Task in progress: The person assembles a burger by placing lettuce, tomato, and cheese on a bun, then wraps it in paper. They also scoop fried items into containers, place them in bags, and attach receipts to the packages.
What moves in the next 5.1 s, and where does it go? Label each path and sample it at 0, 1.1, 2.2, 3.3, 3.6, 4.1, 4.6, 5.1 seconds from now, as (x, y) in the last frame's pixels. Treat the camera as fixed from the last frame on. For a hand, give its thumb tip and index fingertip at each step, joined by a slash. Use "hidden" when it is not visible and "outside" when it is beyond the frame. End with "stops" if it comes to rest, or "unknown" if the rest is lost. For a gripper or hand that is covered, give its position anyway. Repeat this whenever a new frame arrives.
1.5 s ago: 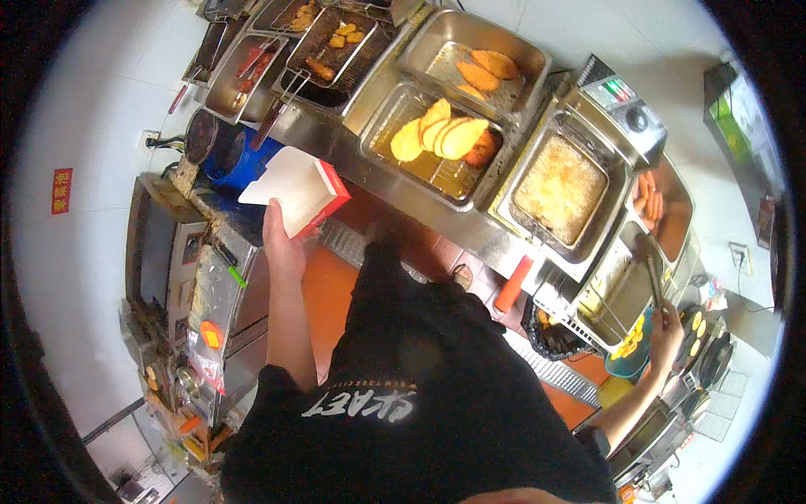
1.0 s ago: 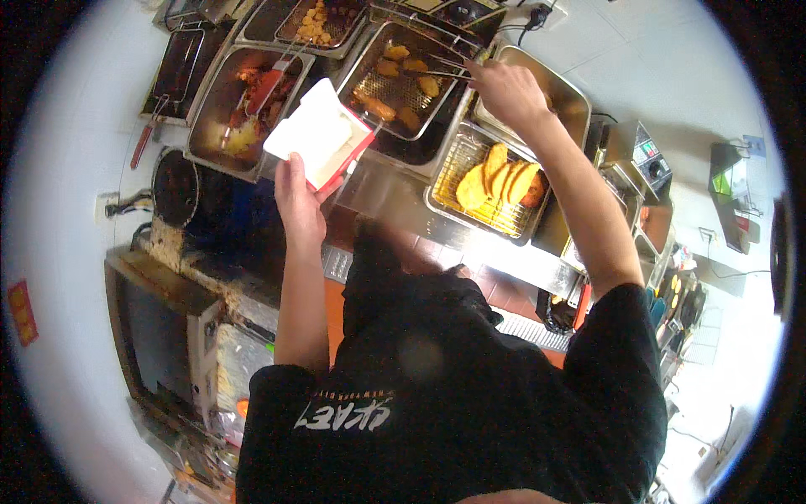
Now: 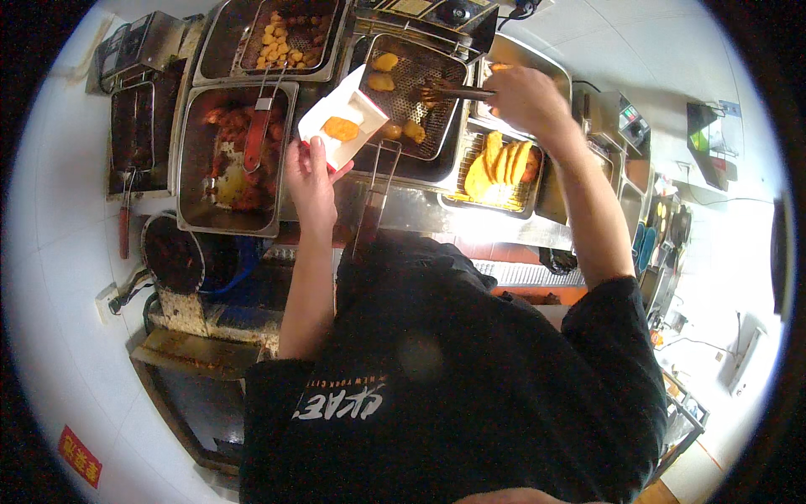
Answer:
red and white takeout box: (343, 120) (316, 120) (319, 129) (324, 138) (351, 147) (529, 252) (579, 338) (595, 344)
metal tongs: (460, 92) (446, 87) (477, 83) (455, 110) (425, 112) hidden hidden hidden
golden chicken nugget: (340, 129) (310, 150) hidden hidden hidden hidden hidden hidden
golden chicken nugget: (380, 82) (323, 129) hidden hidden hidden hidden hidden hidden
left hand: (314, 136)/(318, 133) (288, 143)/(291, 135) (290, 150)/(291, 137) (293, 154)/(292, 146) (313, 160)/(317, 142) (500, 239)/(497, 217) (570, 325)/(573, 320) (594, 331)/(595, 326)
right hand: (498, 97)/(502, 97) (474, 105)/(477, 117) (470, 134)/(469, 135) (479, 133)/(483, 120) (445, 127)/(449, 105) (559, 266)/(569, 261) (591, 344)/(592, 340) (601, 350)/(605, 346)

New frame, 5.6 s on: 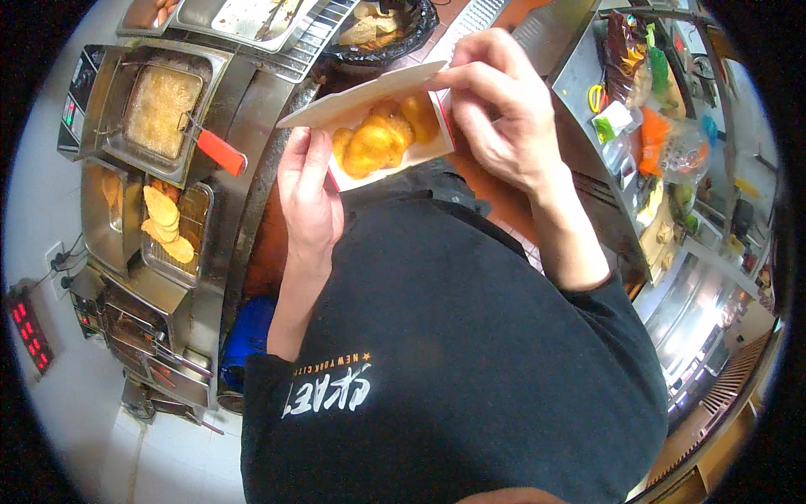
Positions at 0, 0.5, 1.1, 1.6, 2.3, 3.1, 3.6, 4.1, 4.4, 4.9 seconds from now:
red and white takeout box: (378, 127) (469, 110) (518, 76) (507, 59) (496, 39) (515, 52) (506, 59) (499, 51) (502, 50) (495, 65)
left hand: (317, 132)/(326, 108) (422, 106)/(422, 87) (470, 81)/(467, 67) (442, 69)/(445, 58) (444, 58)/(440, 46) (478, 57)/(457, 48) (456, 57)/(451, 50) (468, 62)/(453, 42) (459, 65)/(444, 49) (425, 79)/(424, 62)
right hand: (451, 102)/(442, 84) (484, 95)/(477, 86) (529, 67)/(519, 58) (528, 68)/(531, 59) (530, 76)/(541, 67) (523, 53)/(518, 33) (505, 60)/(503, 39) (508, 58)/(497, 42) (542, 21)/(528, 8) (508, 130)/(499, 118)

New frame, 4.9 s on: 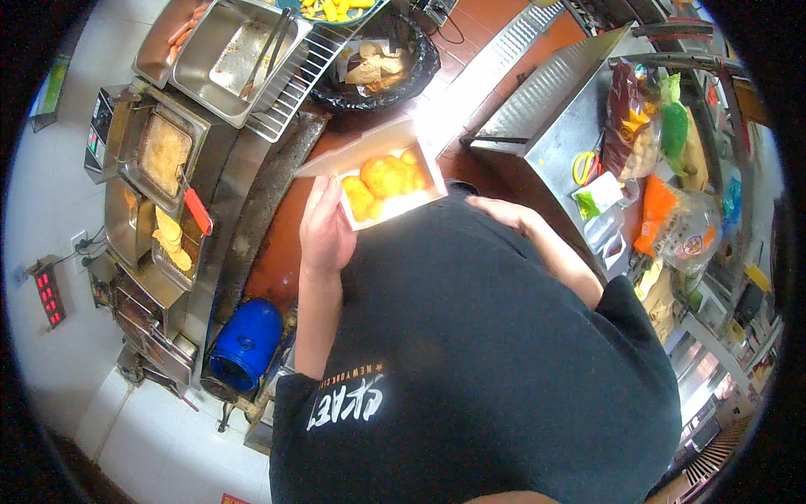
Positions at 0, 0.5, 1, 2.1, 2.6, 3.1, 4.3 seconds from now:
red and white takeout box: (380, 174) (463, 189) (517, 197) (596, 172) hidden hidden hidden
left hand: (334, 179)/(346, 153) (408, 178)/(413, 165) (463, 210)/(471, 178) (354, 207)/(353, 202) (146, 238)/(149, 241) (112, 239)/(109, 240) (140, 340)/(137, 338)
right hand: (472, 200)/(470, 185) (479, 172)/(464, 162) (513, 221)/(509, 188) (545, 68)/(552, 79) unknown

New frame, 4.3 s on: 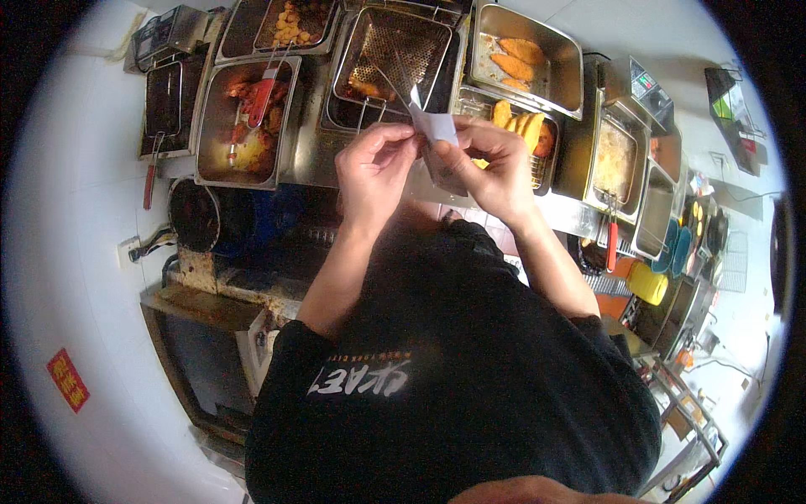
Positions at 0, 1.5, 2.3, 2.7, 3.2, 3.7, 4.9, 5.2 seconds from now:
metal tongs: (403, 79) (403, 79) (383, 67) (440, 49) (383, 48) (427, 55) hidden hidden
long fried chicken piece: (371, 88) (371, 88) (378, 86) (398, 48) (328, 27) (312, 81) hidden hidden
white and green paper bag: (436, 141) (331, 137) (304, 141) (302, 101) (323, 65) (308, 77) (607, 374) (602, 370)
left hand: (416, 141)/(413, 129) (279, 126)/(314, 106) (244, 138)/(300, 113) (237, 102)/(294, 81) (268, 64)/(321, 46) (267, 66)/(313, 44) (613, 367)/(614, 365) (609, 368)/(608, 363)
right hand: (443, 145)/(442, 145) (378, 137)/(385, 132) (419, 65)/(419, 58) (489, 78)/(490, 72) (447, 114)/(440, 87) (448, 87)/(456, 75) (617, 384)/(613, 387) (612, 373)/(611, 375)

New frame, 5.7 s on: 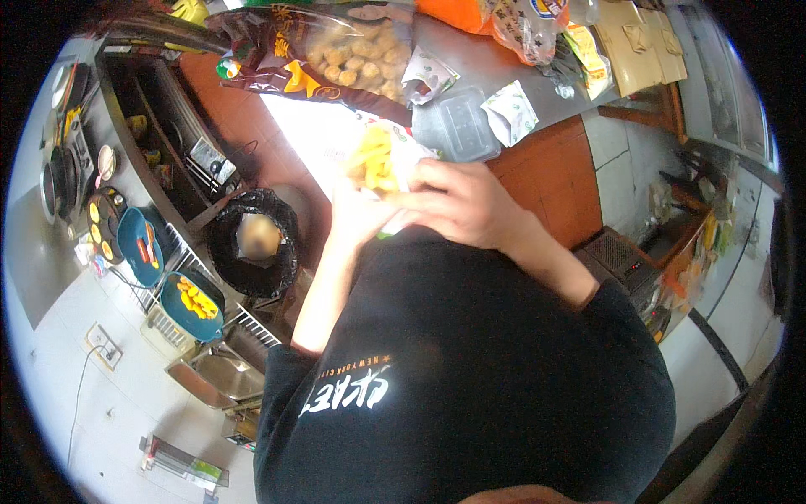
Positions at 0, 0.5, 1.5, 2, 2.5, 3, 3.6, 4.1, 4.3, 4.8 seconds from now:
red and white takeout box: (362, 155) (362, 155) (369, 160) (467, 108) (686, 213) (718, 218) (740, 174) (738, 137) (728, 127) (727, 124)
white and green paper bag: (389, 227) (389, 233) (344, 238) (449, 226) (671, 236) (714, 209) (738, 168) (736, 133) (727, 124) (729, 119)
paper bag of fries: (382, 161) (360, 206) (322, 201) (453, 180) (682, 226) (716, 213) (739, 169) (738, 131) (729, 124) (730, 119)
small filled paper bag: (428, 76) (488, 60) (414, 192) (499, 200) (651, 246) (699, 230) (730, 181) (731, 144) (722, 134) (729, 135)
filled white paper bag: (509, 113) (509, 113) (419, 198) (504, 205) (652, 258) (699, 238) (731, 188) (731, 147) (723, 137) (730, 138)
left hand: (414, 186)/(376, 139) (387, 216)/(357, 163) (354, 215)/(343, 186) (455, 204)/(444, 149) (665, 237)/(672, 210) (708, 216)/(708, 211) (735, 172)/(735, 170) (737, 135)/(735, 132) (727, 126)/(725, 122) (728, 121)/(727, 115)
right hand: (416, 206)/(419, 199) (517, 63)/(506, 51) (368, 163)/(355, 153) (473, 164)/(457, 102) (657, 236)/(672, 213) (702, 227)/(709, 219) (732, 181)/(735, 176) (734, 142)/(734, 137) (725, 133)/(724, 128) (730, 139)/(729, 135)

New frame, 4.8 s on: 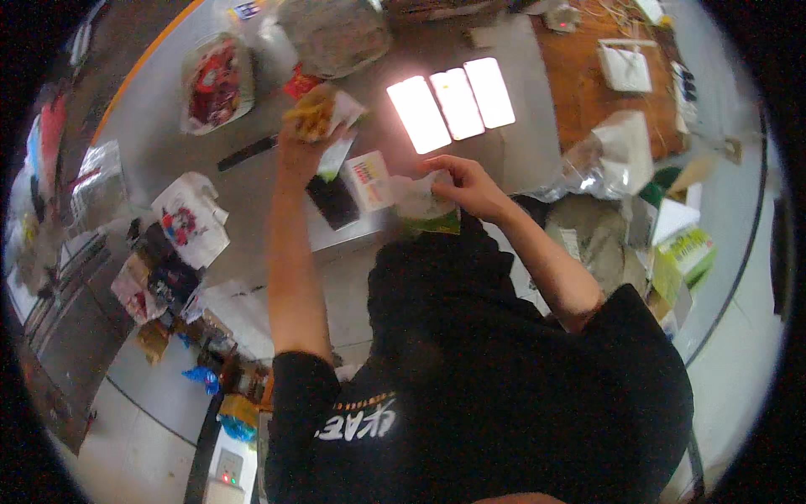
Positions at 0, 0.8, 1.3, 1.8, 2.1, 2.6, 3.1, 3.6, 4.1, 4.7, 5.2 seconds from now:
white and green paper bag: (334, 157) (307, 138) (307, 138) hidden hidden hidden hidden hidden hidden hidden hidden
paper bag of fries: (322, 115) (330, 104) (250, 217) hidden hidden hidden hidden hidden hidden hidden hidden
small filled paper bag: (421, 202) (359, 138) hidden hidden hidden hidden hidden hidden hidden hidden hidden
filled white paper bag: (433, 215) (369, 139) hidden hidden hidden hidden hidden hidden hidden hidden hidden
left hand: (344, 138)/(319, 116) (310, 190)/(301, 182) (366, 415)/(352, 413) outside outside outside (393, 460)/(391, 458) (383, 460)/(383, 458) (378, 457)/(375, 456) (418, 451)/(417, 448) (423, 450)/(422, 448)
right hand: (436, 192)/(419, 169) (374, 124)/(358, 106) (331, 246)/(315, 239) (447, 420)/(445, 418) (450, 422)/(454, 426) (411, 429)/(411, 426) (381, 442)/(380, 442) (334, 465)/(334, 464) (372, 461)/(372, 459) (381, 432)/(374, 431) (379, 436)/(377, 434)

